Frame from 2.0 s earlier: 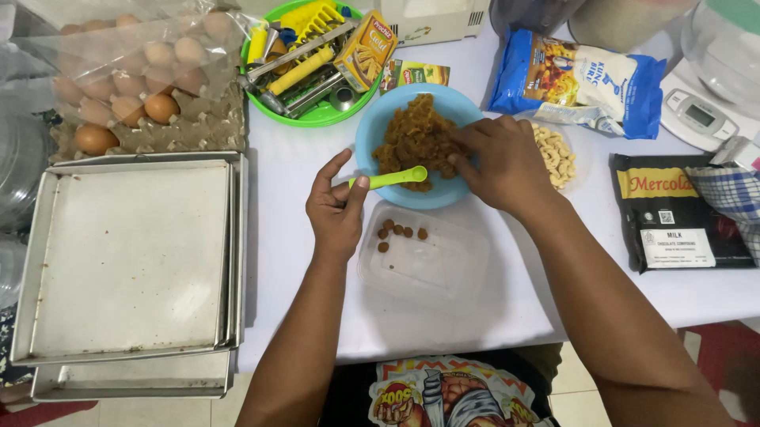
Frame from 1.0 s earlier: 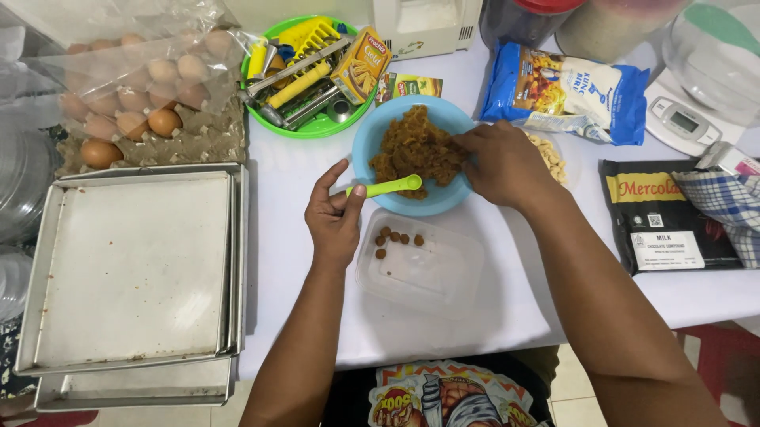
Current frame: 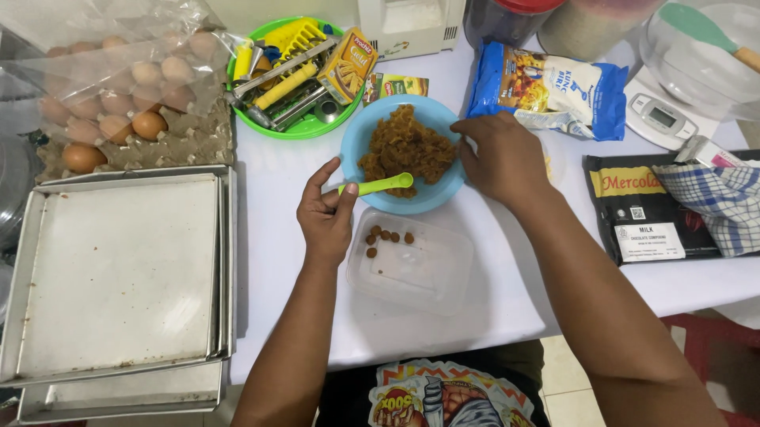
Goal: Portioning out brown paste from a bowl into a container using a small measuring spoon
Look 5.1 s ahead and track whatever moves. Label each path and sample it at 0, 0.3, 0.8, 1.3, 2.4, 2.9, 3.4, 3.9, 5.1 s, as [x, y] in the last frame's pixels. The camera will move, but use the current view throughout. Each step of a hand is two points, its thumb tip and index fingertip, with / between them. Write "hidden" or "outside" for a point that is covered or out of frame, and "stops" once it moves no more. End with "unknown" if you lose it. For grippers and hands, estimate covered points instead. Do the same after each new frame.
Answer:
right hand: [462, 147]/[457, 131] [424, 183]/[419, 184] [411, 184]/[417, 180] [410, 202]/[415, 191] [418, 183]/[408, 174] [434, 182]/[426, 158] [414, 178]/[408, 163] [415, 177]/[403, 172] [429, 174]/[390, 169]

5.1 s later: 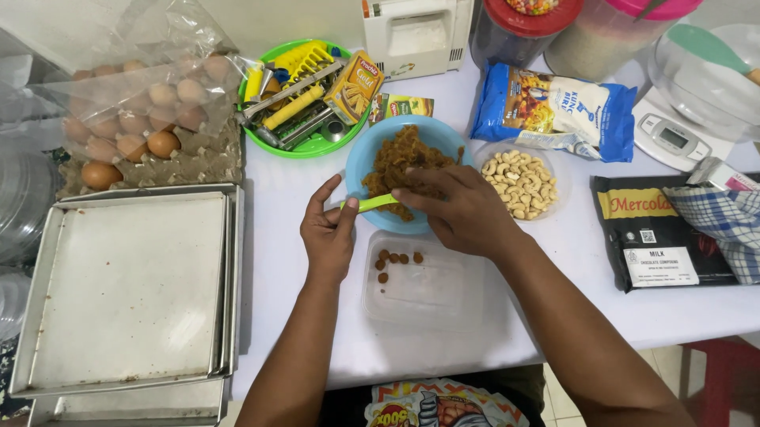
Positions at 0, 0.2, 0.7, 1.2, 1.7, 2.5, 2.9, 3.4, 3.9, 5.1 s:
right hand: [433, 197]/[393, 192] [436, 196]/[395, 194] [431, 202]/[408, 174] [427, 210]/[399, 190] [424, 211]/[390, 199] [412, 219]/[400, 186] [411, 221]/[394, 194] [437, 204]/[415, 180] [430, 216]/[420, 206] [419, 203]/[411, 191]

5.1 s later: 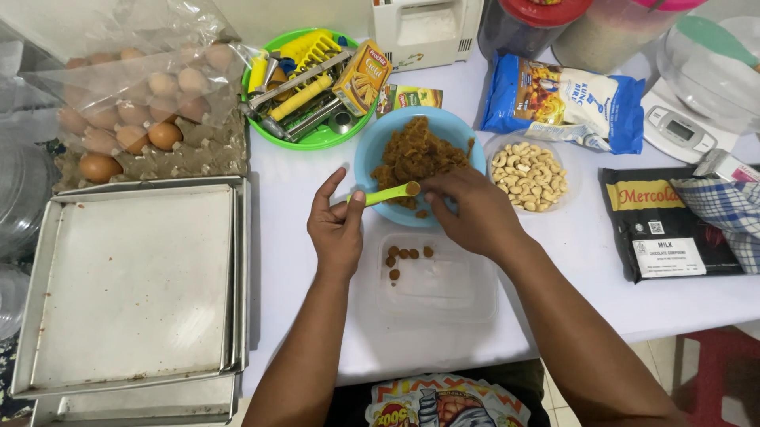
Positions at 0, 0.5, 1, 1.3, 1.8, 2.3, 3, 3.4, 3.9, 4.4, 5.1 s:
right hand: [429, 196]/[421, 184] [425, 197]/[418, 182] [425, 191]/[411, 180] [416, 203]/[413, 186] [415, 201]/[416, 185] [432, 202]/[416, 185] [428, 227]/[411, 187] [440, 200]/[409, 191] [446, 198]/[408, 203] [453, 202]/[419, 195] [422, 196]/[401, 190]

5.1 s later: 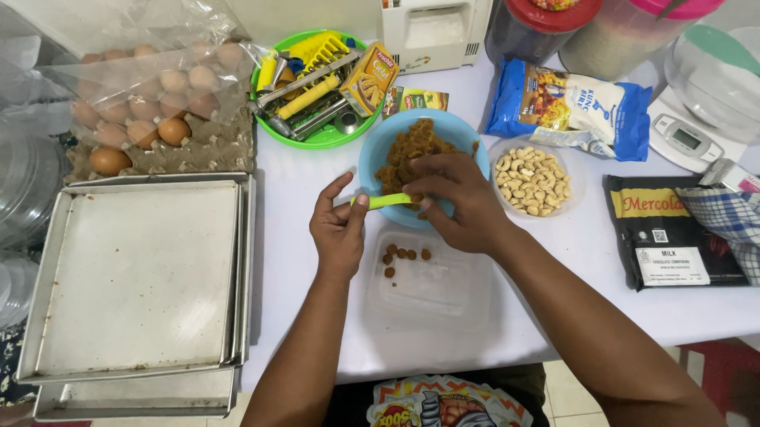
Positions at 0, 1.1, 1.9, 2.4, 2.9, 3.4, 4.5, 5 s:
right hand: [425, 194]/[405, 188] [436, 204]/[413, 201] [452, 181]/[421, 188] [453, 212]/[422, 210] [440, 204]/[411, 199] [449, 202]/[423, 186] [451, 201]/[419, 186] [448, 209]/[418, 182]

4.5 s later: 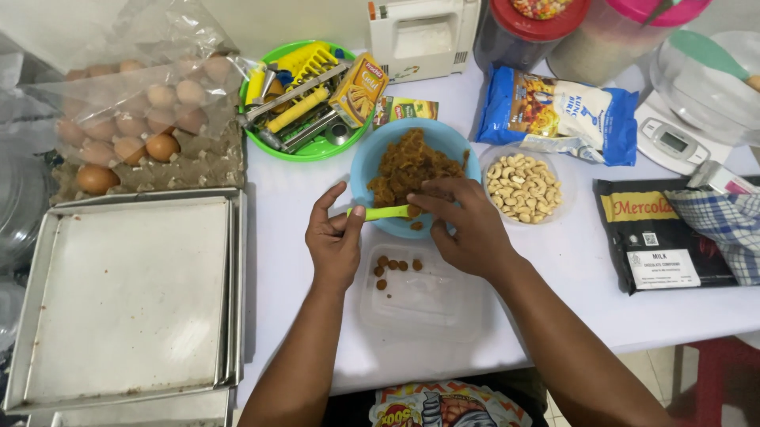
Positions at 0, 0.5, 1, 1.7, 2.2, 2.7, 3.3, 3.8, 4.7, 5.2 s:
left hand: [357, 210]/[341, 186] [350, 210]/[329, 187] [348, 208]/[325, 184] [356, 210]/[339, 186] stops
right hand: [442, 211]/[410, 197] [440, 220]/[409, 194] [432, 224]/[395, 197] [438, 211]/[403, 195] [446, 215]/[409, 198] [449, 217]/[413, 201] [429, 218]/[394, 206] [422, 209]/[389, 199] [437, 201]/[406, 184] [435, 202]/[403, 194]

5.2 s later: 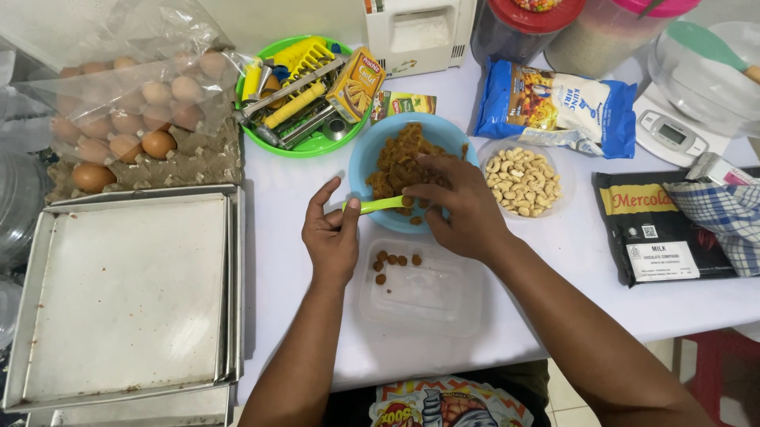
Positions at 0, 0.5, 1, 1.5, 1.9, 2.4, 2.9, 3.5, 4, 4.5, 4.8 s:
right hand: [436, 198]/[405, 190] [436, 211]/[406, 190] [424, 226]/[396, 198] [420, 207]/[391, 193] [438, 203]/[407, 187] [442, 212]/[412, 199] [427, 216]/[396, 203] [433, 211]/[410, 183] [408, 204]/[403, 184] [416, 196]/[409, 185] [425, 185]/[411, 176]

